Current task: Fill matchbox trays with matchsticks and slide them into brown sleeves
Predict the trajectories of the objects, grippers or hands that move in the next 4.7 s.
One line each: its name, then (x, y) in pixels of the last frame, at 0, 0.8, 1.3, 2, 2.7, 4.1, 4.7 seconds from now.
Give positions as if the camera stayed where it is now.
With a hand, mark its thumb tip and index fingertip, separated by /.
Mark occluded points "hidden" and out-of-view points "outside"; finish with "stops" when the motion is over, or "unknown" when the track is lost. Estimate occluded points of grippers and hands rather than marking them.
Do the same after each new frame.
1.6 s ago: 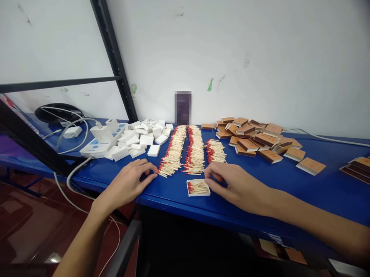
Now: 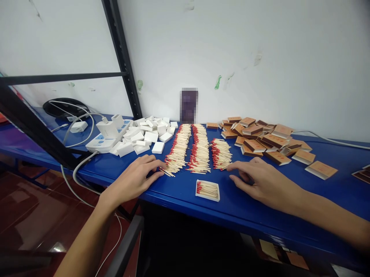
left hand: (164, 172)/(168, 171) (172, 173)/(172, 177) (196, 182)/(200, 180) (163, 174)/(163, 174) (202, 184)/(200, 185) (201, 183)/(199, 185) (166, 172)/(164, 176)
right hand: (232, 176)/(228, 174) (232, 169)/(224, 168) (230, 166)/(227, 168) (228, 170)/(227, 173) (228, 168)/(226, 171) (235, 176)/(239, 181) (220, 175)/(225, 181)

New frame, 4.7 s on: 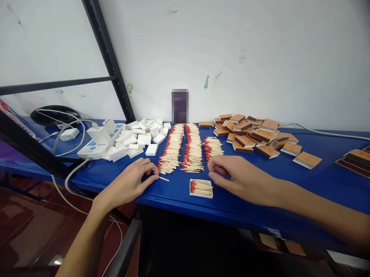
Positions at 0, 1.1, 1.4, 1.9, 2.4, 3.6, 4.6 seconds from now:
left hand: (160, 175)/(158, 179) (155, 171)/(154, 173) (156, 172)/(156, 173) (158, 172)/(158, 177) (170, 168)/(170, 175) (163, 175)/(161, 181) (163, 174)/(165, 176)
right hand: (211, 173)/(217, 178) (211, 179)/(219, 186) (220, 171)/(225, 175) (228, 172)/(233, 179) (228, 171)/(232, 177) (223, 167)/(222, 169) (221, 168)/(222, 171)

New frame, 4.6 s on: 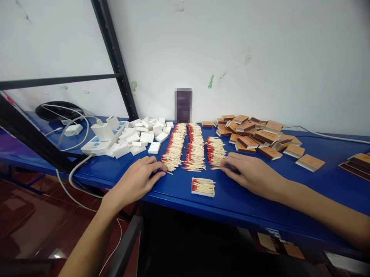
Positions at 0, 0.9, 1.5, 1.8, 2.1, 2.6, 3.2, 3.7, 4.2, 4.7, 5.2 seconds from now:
red-tipped matchstick: hidden hidden hidden (215, 169) (203, 180) hidden hidden hidden hidden hidden hidden
left hand: (165, 172)/(167, 173) (200, 188)/(199, 190) (164, 165)/(165, 168) (164, 168)/(165, 168) (167, 167)/(168, 168) (192, 179)/(193, 181) (166, 167)/(166, 166) (170, 167)/(172, 168) (211, 189)/(212, 189) (198, 191)/(195, 184) (200, 194)/(199, 185)
right hand: (223, 167)/(223, 171) (223, 163)/(227, 168) (224, 167)/(226, 172) (222, 169)/(226, 174) (210, 179)/(214, 185) (227, 165)/(231, 168) (220, 176)/(222, 180) (215, 186)/(209, 183) (214, 193)/(206, 181) (221, 194)/(212, 183) (218, 195)/(207, 184)

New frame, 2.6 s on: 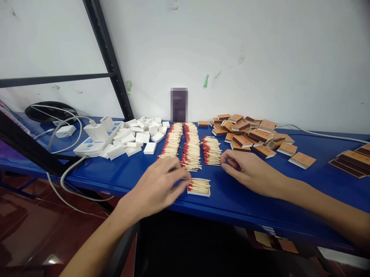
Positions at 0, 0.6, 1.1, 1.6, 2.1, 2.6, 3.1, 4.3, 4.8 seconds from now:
brown matchbox sleeve: (302, 160) (302, 160) (302, 160) (302, 160) (302, 160) (302, 160) (302, 160) (273, 181) (226, 182)
left hand: (187, 180)/(188, 181) (161, 168)/(161, 167) (165, 167)/(167, 168) (206, 188)/(207, 189) (193, 191)/(191, 184) (195, 194)/(194, 185) (194, 195)/(193, 184) (194, 194)/(198, 180) (194, 194)/(195, 177)
right hand: (222, 164)/(227, 168) (215, 175)/(218, 180) (210, 186)/(205, 182) (209, 193)/(201, 181) (216, 193)/(208, 183) (213, 195)/(203, 184) (216, 192)/(206, 190) (276, 192)/(262, 180) (220, 190)/(220, 183)

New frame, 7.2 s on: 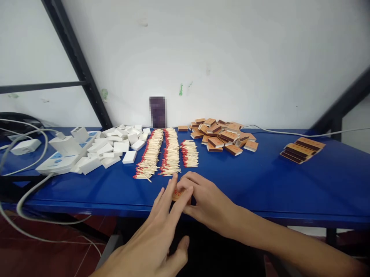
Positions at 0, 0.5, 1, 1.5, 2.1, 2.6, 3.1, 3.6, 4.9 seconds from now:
brown matchbox sleeve: (180, 195) (317, 134) (311, 136) stops
white matchbox tray: hidden hidden hidden hidden hidden hidden (173, 191) (184, 193) (184, 193)
left hand: (181, 236)/(189, 187) (176, 215)/(192, 206) (179, 213)/(191, 209) (178, 211)/(191, 209) (117, 160)/(116, 150) (109, 154)/(110, 151) (169, 189)/(167, 186) (139, 178)/(147, 177) (175, 203)/(174, 184)
right hand: (177, 202)/(180, 201) (307, 137)/(309, 131) (304, 134)/(307, 136) (308, 132)/(314, 129) (232, 155)/(228, 153) (201, 172)/(198, 177) (175, 200)/(165, 185) (197, 175)/(191, 169) (179, 174)/(181, 179)

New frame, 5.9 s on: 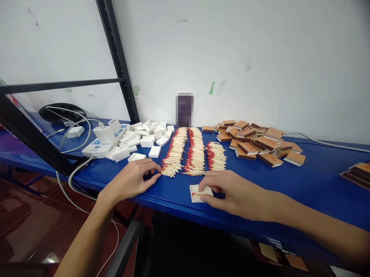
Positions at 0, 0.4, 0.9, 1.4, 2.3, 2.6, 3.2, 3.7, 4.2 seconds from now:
left hand: (160, 174)/(162, 173) (160, 173)/(160, 174) (161, 173)/(161, 175) (179, 187)/(178, 189) (170, 174)/(172, 175) (176, 174)/(177, 176) (164, 175)/(163, 176) (161, 175)/(159, 176) (164, 177)/(160, 182)
right hand: (201, 196)/(203, 197) (198, 196)/(201, 202) (205, 177)/(204, 181) (203, 177)/(198, 179) (208, 177)/(209, 182) (205, 179)/(205, 182) (209, 177)/(210, 182) (208, 179)/(212, 184) (208, 176)/(209, 178)

